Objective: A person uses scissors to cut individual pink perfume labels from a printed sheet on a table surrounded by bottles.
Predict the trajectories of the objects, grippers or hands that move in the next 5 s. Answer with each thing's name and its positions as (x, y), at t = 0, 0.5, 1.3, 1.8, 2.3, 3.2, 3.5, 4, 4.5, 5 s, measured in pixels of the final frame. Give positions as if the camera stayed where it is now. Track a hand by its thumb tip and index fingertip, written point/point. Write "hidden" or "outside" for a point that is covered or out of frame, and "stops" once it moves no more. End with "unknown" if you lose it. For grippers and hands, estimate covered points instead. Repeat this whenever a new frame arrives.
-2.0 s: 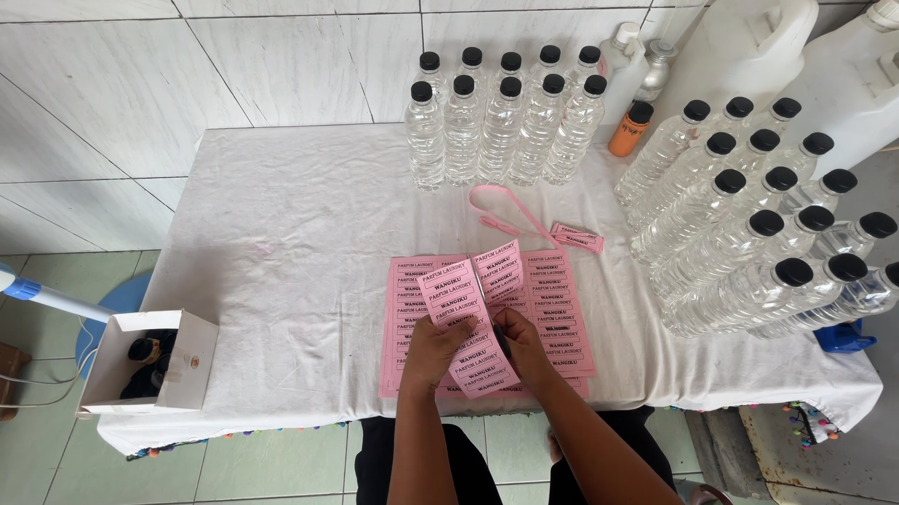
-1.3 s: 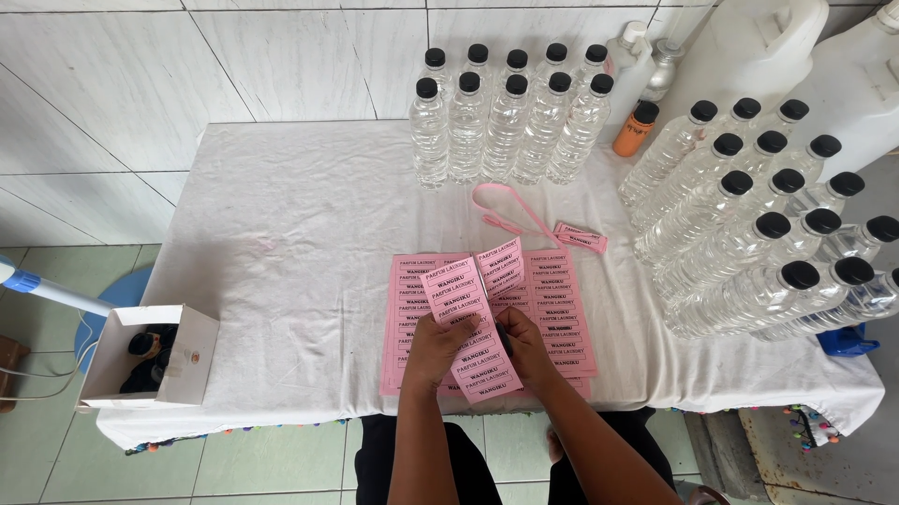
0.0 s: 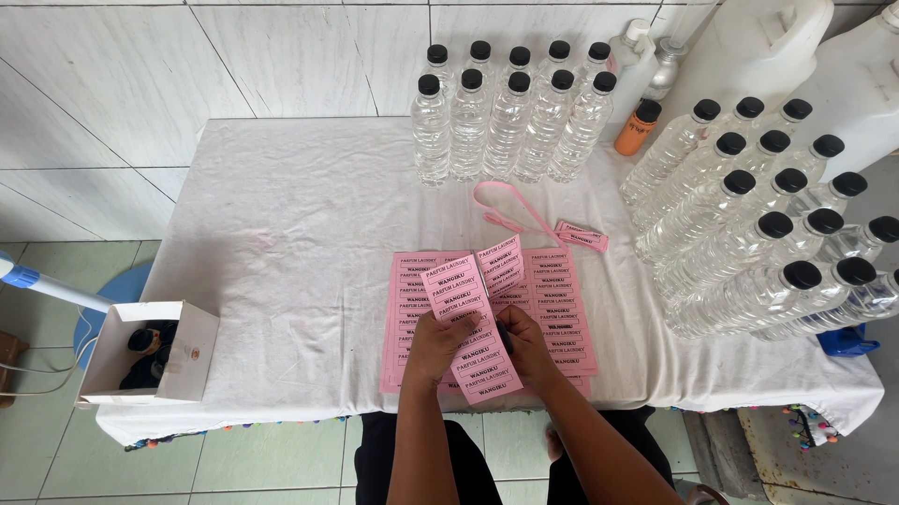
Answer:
black-handled scissors: (490, 304) (491, 305) (490, 305) (490, 305) (490, 304) (488, 306) (489, 306) (488, 304) (510, 303) (505, 296)
pink label strip: (471, 328) (468, 326) (469, 325) (471, 328) (469, 327) (466, 324) (465, 323) (463, 325) (434, 318) (451, 305)
pink label strip: (503, 274) (502, 274) (502, 273) (502, 273) (500, 272) (499, 272) (497, 273) (511, 290) (499, 286) (499, 286)
left hand: (480, 319)/(479, 307) (480, 318)/(479, 306) (479, 319)/(478, 304) (479, 319)/(478, 304) (480, 319)/(479, 304) (480, 318)/(478, 303) (478, 319)/(476, 302) (477, 317)/(475, 302) (434, 308)/(424, 293) (438, 309)/(406, 281)
right hand: (488, 330)/(493, 331) (489, 328)/(494, 330) (488, 330)/(494, 331) (488, 329)/(494, 330) (487, 329)/(494, 331) (486, 327)/(493, 330) (485, 329)/(492, 332) (486, 324)/(493, 329) (497, 319)/(507, 324) (505, 320)/(507, 314)

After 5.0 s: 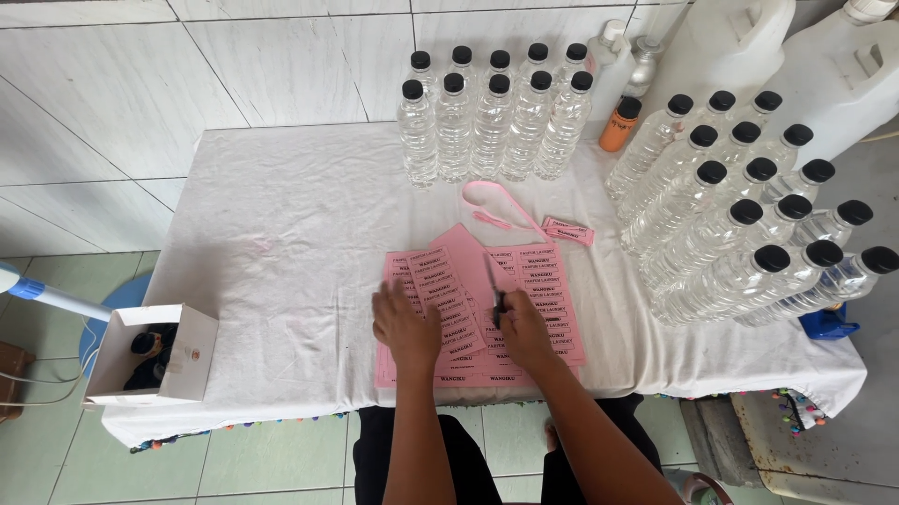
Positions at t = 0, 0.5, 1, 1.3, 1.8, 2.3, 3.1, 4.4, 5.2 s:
black-handled scissors: (496, 292) (505, 294) (555, 293) (563, 303) (549, 304) (543, 303) (546, 313) (588, 306) (582, 306)
pink label strip: (475, 275) (475, 275) (475, 275) (475, 275) (475, 275) (475, 275) (475, 275) (475, 275) (513, 261)
left hand: (431, 306)/(399, 280) (448, 309)/(427, 289) (442, 315)/(431, 293) (442, 313)/(428, 296) (463, 321)/(431, 293) (469, 325)/(430, 297) (472, 340)/(438, 304) (523, 360)/(533, 344) (515, 312)/(501, 305)
right hand: (497, 314)/(498, 309) (511, 317)/(519, 312) (549, 317)/(558, 314) (556, 317)/(563, 318) (549, 319)/(558, 321) (546, 322)/(557, 318) (551, 332)/(559, 328) (575, 316)/(583, 323) (574, 322)/(581, 327)

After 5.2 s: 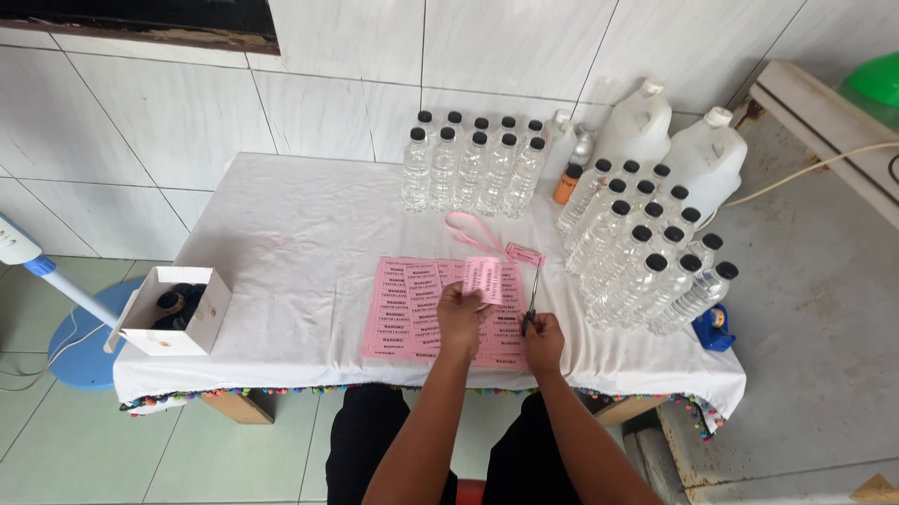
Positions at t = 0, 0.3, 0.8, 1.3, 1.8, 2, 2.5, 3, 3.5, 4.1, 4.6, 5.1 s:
black-handled scissors: (532, 304) (532, 307) (530, 306) (527, 306) (525, 308) (525, 308) (525, 309) (522, 308) (533, 298) (483, 293) (467, 306) (459, 308)
pink label strip: (482, 281) (490, 270) (445, 314) (449, 311) (445, 313) (446, 315) (442, 314) (447, 314) (475, 295) (458, 271) (446, 246) (446, 241)
left hand: (480, 294)/(470, 288) (449, 287)/(439, 281) (414, 329)/(408, 323) (411, 325)/(414, 317) (410, 326)/(412, 315) (411, 328)/(415, 317) (413, 327)/(415, 317) (423, 324)/(419, 319) (463, 305)/(462, 302) (431, 287)/(434, 289) (422, 270)/(421, 272) (416, 270)/(414, 268)
right hand: (525, 317)/(531, 322) (526, 315)/(529, 319) (521, 316)/(528, 323) (519, 317)/(526, 323) (515, 318)/(523, 324) (516, 319)/(524, 324) (518, 319)/(524, 325) (516, 319)/(523, 323) (524, 311)/(529, 316) (475, 301)/(479, 309) (461, 321)/(467, 320) (453, 329)/(461, 321)

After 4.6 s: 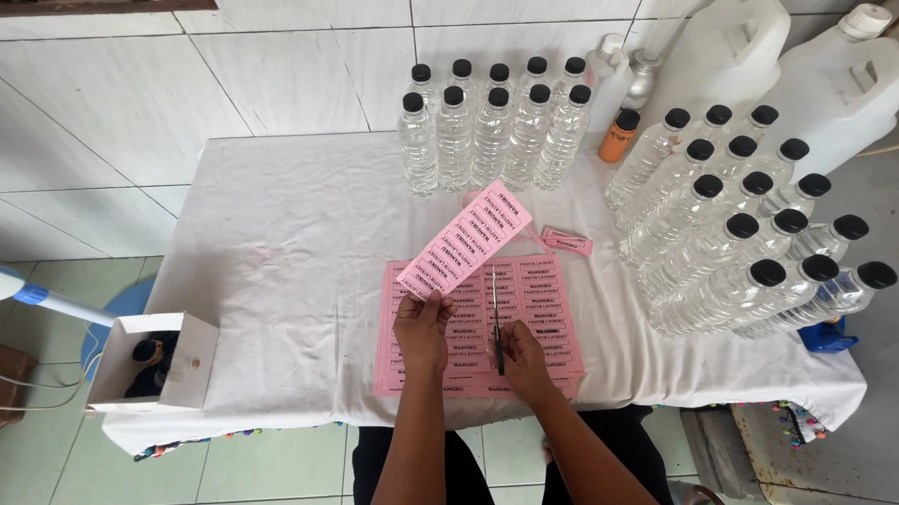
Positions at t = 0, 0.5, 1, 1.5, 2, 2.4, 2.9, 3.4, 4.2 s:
pink label strip: (465, 241) (463, 237) (492, 242) (510, 252) (522, 262) (527, 267) stops
left hand: (435, 292)/(434, 295) (427, 294)/(425, 292) (451, 294)/(450, 293) (465, 298)/(462, 295) (473, 299)/(470, 294) (478, 303)/(476, 295) stops
right hand: (490, 343)/(497, 342) (481, 359)/(490, 347) (482, 360)/(488, 347) (485, 360)/(485, 345) (493, 357)/(487, 344) stops

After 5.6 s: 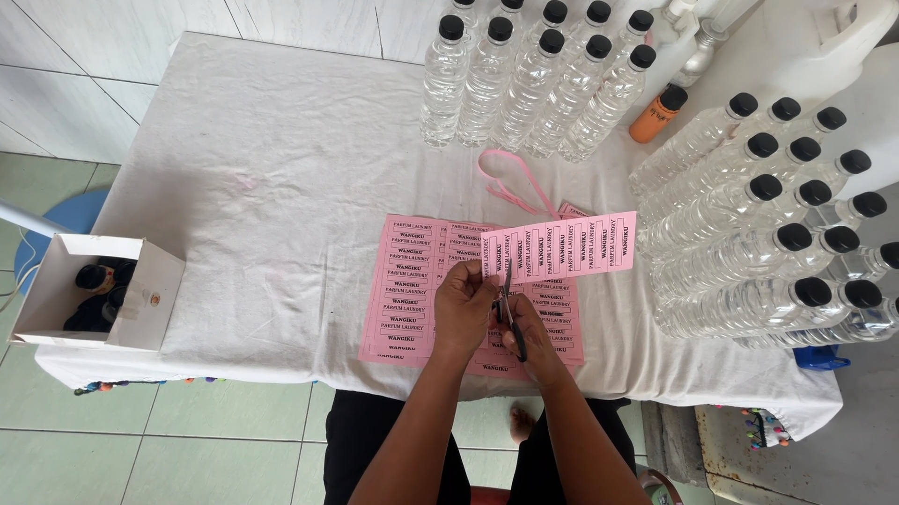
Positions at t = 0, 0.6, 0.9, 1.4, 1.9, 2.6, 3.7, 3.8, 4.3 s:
pink label strip: (558, 248) (557, 248) (556, 247) (556, 246) (554, 244) (552, 242) (548, 240) (547, 239) (509, 249)

